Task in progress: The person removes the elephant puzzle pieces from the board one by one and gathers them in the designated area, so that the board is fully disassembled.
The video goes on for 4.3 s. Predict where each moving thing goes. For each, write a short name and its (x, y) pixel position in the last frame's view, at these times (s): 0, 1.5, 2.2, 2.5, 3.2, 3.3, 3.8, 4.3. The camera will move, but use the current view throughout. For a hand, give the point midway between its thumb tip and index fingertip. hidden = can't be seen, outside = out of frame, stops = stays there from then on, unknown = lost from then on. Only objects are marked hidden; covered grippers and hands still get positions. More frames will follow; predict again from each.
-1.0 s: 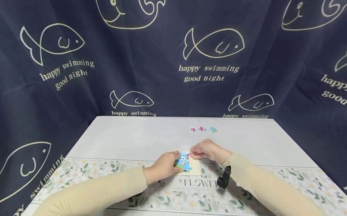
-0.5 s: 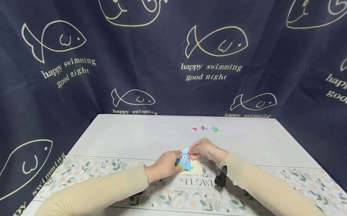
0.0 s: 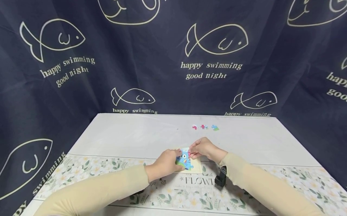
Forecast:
light blue puzzle piece with a pink corner: (185, 151) (187, 151) (186, 150) (186, 150) (186, 149) (186, 149) (189, 146) (195, 142)
right hand: (193, 152) (194, 152) (193, 152) (194, 151) (193, 151) (193, 151) (196, 147) (202, 141)

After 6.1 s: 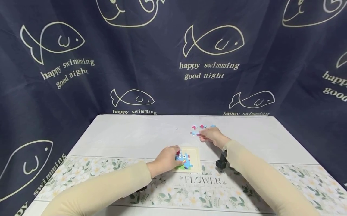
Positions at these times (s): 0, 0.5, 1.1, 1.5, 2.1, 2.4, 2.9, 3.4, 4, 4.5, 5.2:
right hand: (203, 134) (204, 137) (198, 142) (193, 150) (191, 153) (191, 152) (190, 154) (190, 155) (190, 155) (192, 154) (194, 151)

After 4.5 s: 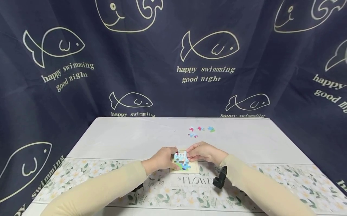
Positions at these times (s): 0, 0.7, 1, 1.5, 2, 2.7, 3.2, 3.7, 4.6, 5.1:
blue puzzle piece with the elephant's eye: (183, 156) (186, 154) (188, 154) (194, 150) (199, 144) (196, 148) (191, 153) (184, 157) stops
light blue puzzle piece with the elephant's trunk: (177, 157) (180, 155) (182, 154) (188, 150) (192, 144) (189, 148) (184, 153) (177, 158) stops
right hand: (189, 155) (192, 152) (194, 151) (199, 147) (204, 142) (201, 146) (196, 151) (189, 155) stops

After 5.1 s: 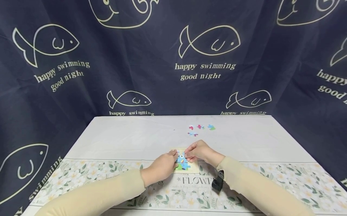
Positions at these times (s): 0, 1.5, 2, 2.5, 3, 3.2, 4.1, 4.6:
blue puzzle piece with the elephant's eye: (183, 157) (189, 152) (200, 145) (206, 142) (208, 138) (207, 137) (205, 135) (205, 135)
right hand: (188, 156) (194, 149) (206, 143) (212, 139) (214, 136) (213, 135) (211, 134) (208, 137)

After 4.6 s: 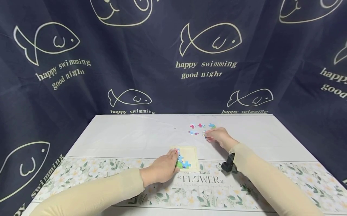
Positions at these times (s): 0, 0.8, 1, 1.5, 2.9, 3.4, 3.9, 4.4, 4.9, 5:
blue and green puzzle piece with the elephant's feet: (185, 165) (185, 165) (185, 165) (186, 165) (191, 157) (197, 149) (207, 138) (216, 135) stops
right hand: (209, 135) (197, 145) (195, 149) (191, 158) (195, 155) (202, 148) (214, 136) (223, 133) stops

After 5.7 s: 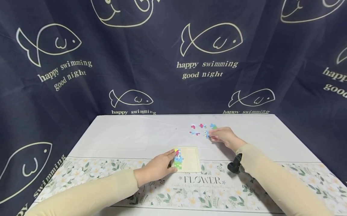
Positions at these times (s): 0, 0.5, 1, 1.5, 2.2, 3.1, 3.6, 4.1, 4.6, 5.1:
yellow and pink corner puzzle piece: (177, 152) (177, 152) (177, 152) (176, 151) (177, 151) (186, 145) (199, 140) (206, 137) (199, 140) (200, 141)
right hand: (213, 134) (199, 141) (189, 147) (187, 147) (184, 149) (192, 143) (205, 140) (213, 136) (206, 138) (206, 139)

